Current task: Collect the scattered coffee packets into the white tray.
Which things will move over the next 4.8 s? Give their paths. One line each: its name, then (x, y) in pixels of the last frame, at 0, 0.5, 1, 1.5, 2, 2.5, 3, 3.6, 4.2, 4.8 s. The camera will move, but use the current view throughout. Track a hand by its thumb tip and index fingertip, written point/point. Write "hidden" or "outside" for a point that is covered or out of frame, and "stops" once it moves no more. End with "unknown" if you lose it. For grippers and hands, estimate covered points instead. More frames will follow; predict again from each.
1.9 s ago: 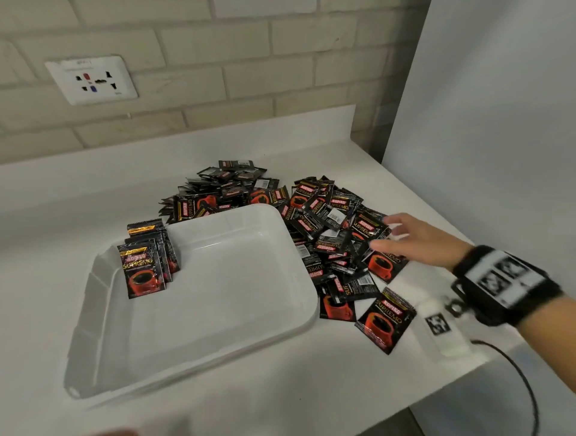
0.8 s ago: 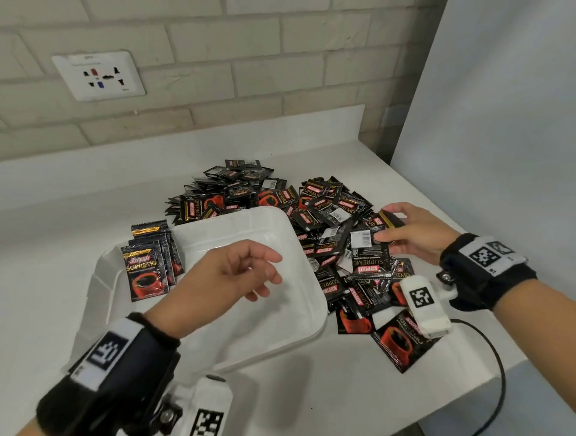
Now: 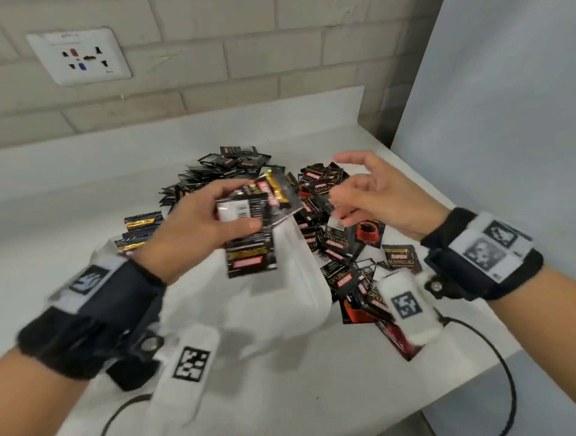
small bunch of black coffee packets: (254, 220) (154, 345) (157, 341) (157, 341) (157, 341) (157, 341) (157, 341) (157, 341) (157, 341) hidden
handful of black coffee packets: (369, 283) (373, 281) (373, 276) (400, 246) (335, 224) (301, 220) (168, 245) (152, 336) stops
black coffee packet with red cup: (405, 334) (405, 334) (405, 334) (405, 334) (405, 334) (405, 334) (420, 361) (352, 303) (351, 213) (263, 185)
left hand: (260, 223)/(255, 183) (168, 335)/(187, 309) (184, 320)/(183, 280) (222, 249)/(231, 227) (333, 225)/(313, 191) (301, 221)/(297, 198) (149, 274)/(166, 216) (146, 290)/(151, 244) (296, 233)/(276, 200) (259, 197)/(266, 186)
right hand: (326, 193)/(328, 159) (384, 321)/(366, 242) (375, 300)/(364, 259) (404, 261)/(397, 238) (332, 221)/(329, 200) (312, 222)/(308, 181) (412, 376)/(397, 328) (338, 322)/(347, 304) (337, 242)/(345, 187) (345, 258)/(350, 238)

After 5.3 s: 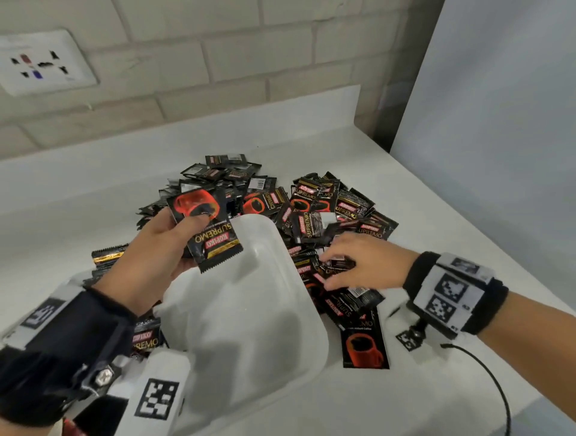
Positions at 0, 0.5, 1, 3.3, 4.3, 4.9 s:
black coffee packet with red cup: (205, 228) (222, 228) (264, 221) hidden hidden hidden
bunch of black coffee packets: (369, 225) (352, 217) (354, 221) (136, 392) stops
bunch of black coffee packets: hidden hidden hidden (376, 251) (359, 318) (371, 278)
left hand: (207, 212)/(214, 206) (221, 215)/(227, 205) (265, 209)/(259, 196) (91, 365)/(79, 323) (216, 313)/(207, 281) (380, 291)/(345, 230)
right hand: (319, 282)/(314, 256) (332, 213)/(347, 190) (346, 216)/(347, 207) (382, 250)/(378, 239) (354, 320)/(358, 288) (371, 270)/(382, 229)

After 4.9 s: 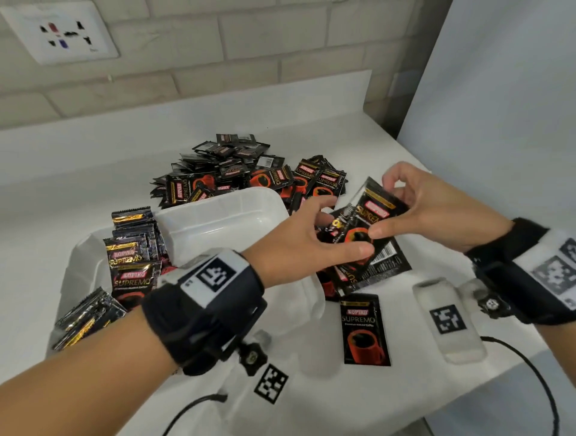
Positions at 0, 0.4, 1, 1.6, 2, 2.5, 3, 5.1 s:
bunch of black coffee packets: (367, 236) (252, 202) (144, 306) (146, 280) (146, 280) (146, 280) (146, 280) hidden
black coffee packet with red cup: (364, 330) (364, 330) (366, 332) (364, 231) (257, 230) (236, 239) (230, 233) (180, 326)
small bunch of black coffee packets: (347, 220) (347, 220) (347, 220) (352, 226) (354, 229) (335, 221) (328, 207) (130, 302)
left hand: (375, 249)/(347, 199) (274, 224)/(268, 188) (141, 343)/(131, 286) (336, 266)/(324, 205) (262, 231)/(270, 215) (244, 242)/(250, 227) (238, 236)/(244, 222) (131, 363)/(147, 299)
right hand: (368, 235)/(381, 196) (340, 190)/(350, 168) (350, 346)/(351, 296) (356, 225)/(367, 196) (350, 221)/(359, 203) (337, 239)/(336, 214) (319, 219)/(318, 181) (300, 210)/(295, 181)

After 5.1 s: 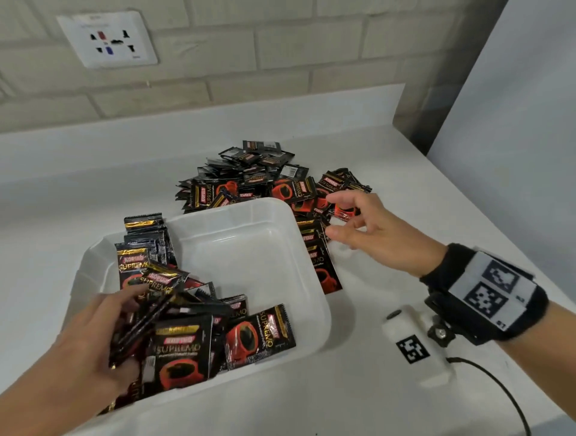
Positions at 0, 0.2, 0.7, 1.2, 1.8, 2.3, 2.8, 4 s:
white plastic tray: (203, 297) (203, 297) (203, 297) (203, 297) (203, 297) (203, 297) (203, 297) (229, 305)
small bunch of black coffee packets: (148, 315) (153, 309) (167, 285) (167, 285) hidden hidden hidden hidden
stack of black coffee packets: (320, 259) (320, 259) (320, 259) (320, 255) (361, 221) (315, 233) (252, 294) (344, 314)
fanned bunch of black coffee packets: hidden hidden hidden hidden hidden hidden (308, 222) (323, 199)
left hand: (143, 367)/(163, 303) (139, 367)/(170, 296) (126, 342)/(111, 296) (202, 288)/(207, 249) (292, 240)/(295, 205) (314, 239)/(311, 216) (251, 300)/(264, 262) (101, 333)/(102, 267)
right hand: (323, 226)/(320, 195) (345, 205)/(345, 186) (325, 202)/(339, 184) (305, 268)/(311, 217) (352, 217)/(358, 196) (307, 233)/(307, 193) (309, 227)/(309, 204) (322, 216)/(314, 186)

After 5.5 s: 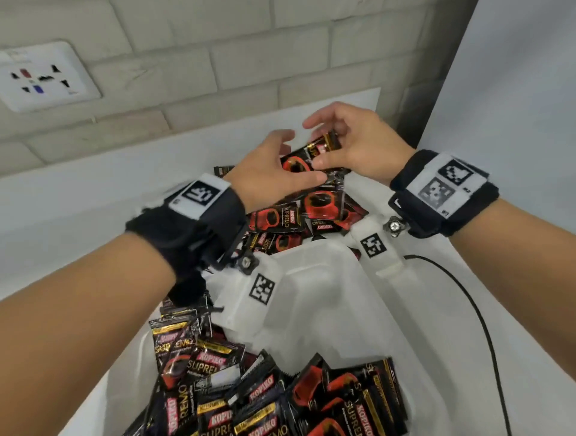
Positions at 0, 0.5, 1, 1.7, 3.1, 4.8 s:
fanned bunch of black coffee packets: (315, 175) (234, 170) (156, 201) (179, 208) (153, 219) outside
small bunch of black coffee packets: (351, 214) (333, 211) (328, 212) (335, 202) (347, 241) (354, 430)
left hand: (323, 171)/(299, 137) (236, 171)/(236, 167) (151, 218)/(162, 198) (176, 227)/(183, 201) (147, 239)/(163, 214) (33, 387)/(86, 305)
right hand: (312, 166)/(305, 128) (323, 210)/(345, 202) (318, 217)/(337, 201) (321, 196)/(326, 197) (332, 257)/(334, 233) (294, 352)/(235, 275)

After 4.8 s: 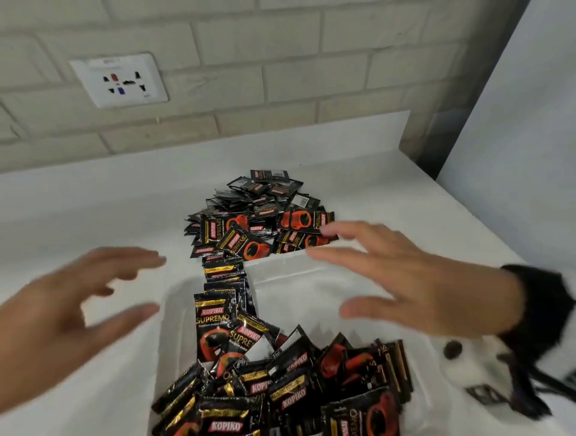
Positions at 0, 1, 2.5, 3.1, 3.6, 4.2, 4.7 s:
heap of black coffee packets: (258, 216) (260, 223) (400, 255) (396, 283) (405, 289) stops
few black coffee packets: hidden hidden (416, 227) (415, 259) (411, 266) (413, 271) (423, 225)
left hand: (147, 307)/(167, 262) (229, 254)/(228, 201) (275, 242)/(262, 230) (222, 300)/(219, 286) (209, 246)/(221, 244) (241, 259)/(257, 242) (317, 243)/(325, 218)
right hand: (341, 310)/(293, 247) (256, 211)/(237, 179) (400, 287)/(374, 238) (394, 327)/(368, 268) (401, 270)/(384, 254) (411, 306)/(392, 253) (419, 234)/(413, 215)

